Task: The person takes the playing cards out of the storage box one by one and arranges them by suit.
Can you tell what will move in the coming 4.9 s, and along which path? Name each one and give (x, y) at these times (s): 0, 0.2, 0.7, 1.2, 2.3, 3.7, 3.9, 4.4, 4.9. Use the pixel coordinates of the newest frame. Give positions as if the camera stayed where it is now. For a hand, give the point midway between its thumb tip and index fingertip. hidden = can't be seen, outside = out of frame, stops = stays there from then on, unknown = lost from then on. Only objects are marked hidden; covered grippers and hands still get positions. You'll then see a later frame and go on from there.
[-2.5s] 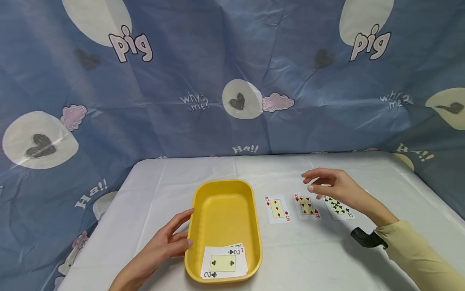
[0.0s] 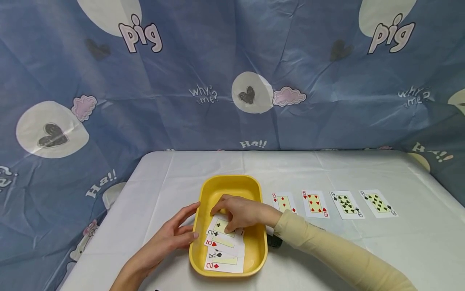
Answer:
two of diamonds playing card: (225, 262) (225, 262) (225, 262) (225, 262) (226, 254) (218, 248) (213, 244) (219, 227) (238, 207)
three of hearts playing card: (225, 242) (224, 241) (219, 238) (219, 233) hidden hidden (226, 222) stops
two of clubs playing card: (223, 226) (224, 223) (233, 201) stops
king of spades playing card: (224, 253) (224, 253) (224, 253) (224, 249) (223, 240) hidden (239, 229) stops
right hand: (214, 223) (213, 221) (210, 242) (209, 243) (214, 249) (206, 234) (204, 228) (212, 216) (232, 192)

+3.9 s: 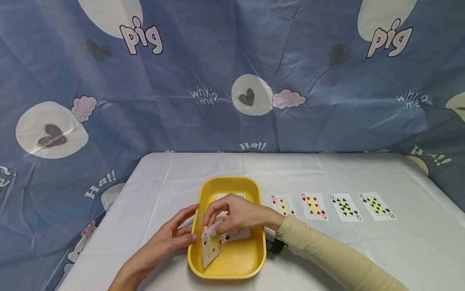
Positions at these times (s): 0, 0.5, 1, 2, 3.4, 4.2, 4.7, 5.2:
two of diamonds playing card: (212, 246) (218, 228) (237, 209) (286, 214) (297, 252) stops
right hand: (203, 229) (211, 217) (232, 194) (282, 198) (290, 235) (276, 214) (246, 213) (220, 216)

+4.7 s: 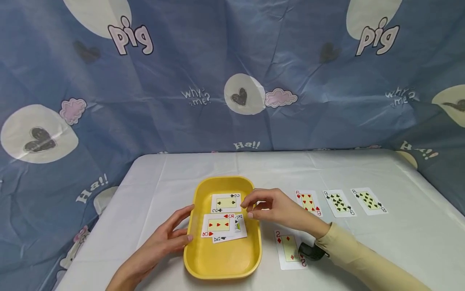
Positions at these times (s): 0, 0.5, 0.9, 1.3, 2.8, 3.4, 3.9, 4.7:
three of hearts playing card: (219, 225) (219, 225) (218, 225) (221, 226) (215, 227) (212, 223) (209, 199) (240, 194)
right hand: (240, 212) (215, 217) (209, 221) (208, 227) (205, 216) (205, 208) (208, 185) (241, 180)

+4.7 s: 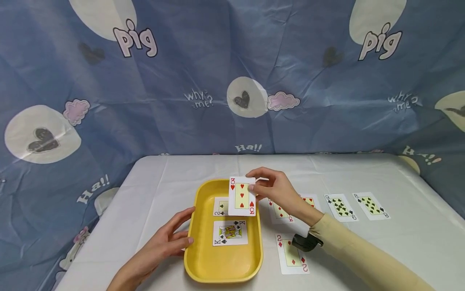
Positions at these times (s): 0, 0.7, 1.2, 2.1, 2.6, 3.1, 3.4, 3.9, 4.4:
three of hearts playing card: (242, 196) (275, 205) (300, 212) (331, 245) (329, 248) stops
right hand: (243, 183) (274, 192) (300, 199) (324, 230) (321, 234) (313, 224) (300, 217) (271, 208) (239, 204)

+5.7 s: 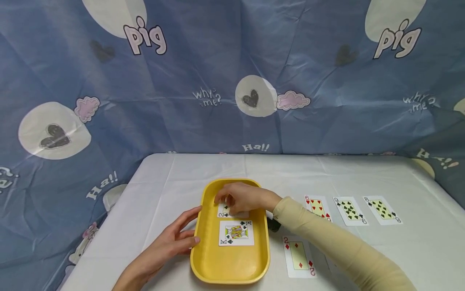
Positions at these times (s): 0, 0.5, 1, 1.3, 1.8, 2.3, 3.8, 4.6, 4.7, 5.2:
two of clubs playing card: (232, 209) (229, 215) (232, 218) (231, 219) (223, 220) (229, 208) (304, 205) (365, 227) (368, 229) (379, 250)
right hand: (219, 208) (215, 214) (217, 216) (217, 212) (215, 205) (227, 193) (308, 191) (363, 208) (366, 210) (374, 230)

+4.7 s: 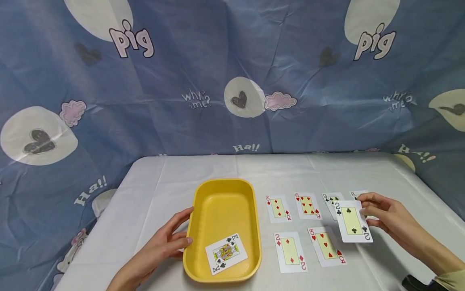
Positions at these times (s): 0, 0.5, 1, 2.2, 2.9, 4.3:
two of clubs playing card: (352, 221) (363, 242) (364, 245) (359, 238) stops
king of spades playing card: (226, 254) (226, 254) (226, 254) (226, 254) (226, 254) (221, 245)
right hand: (352, 204) (360, 223) (358, 230) (326, 201) (250, 216) (207, 246)

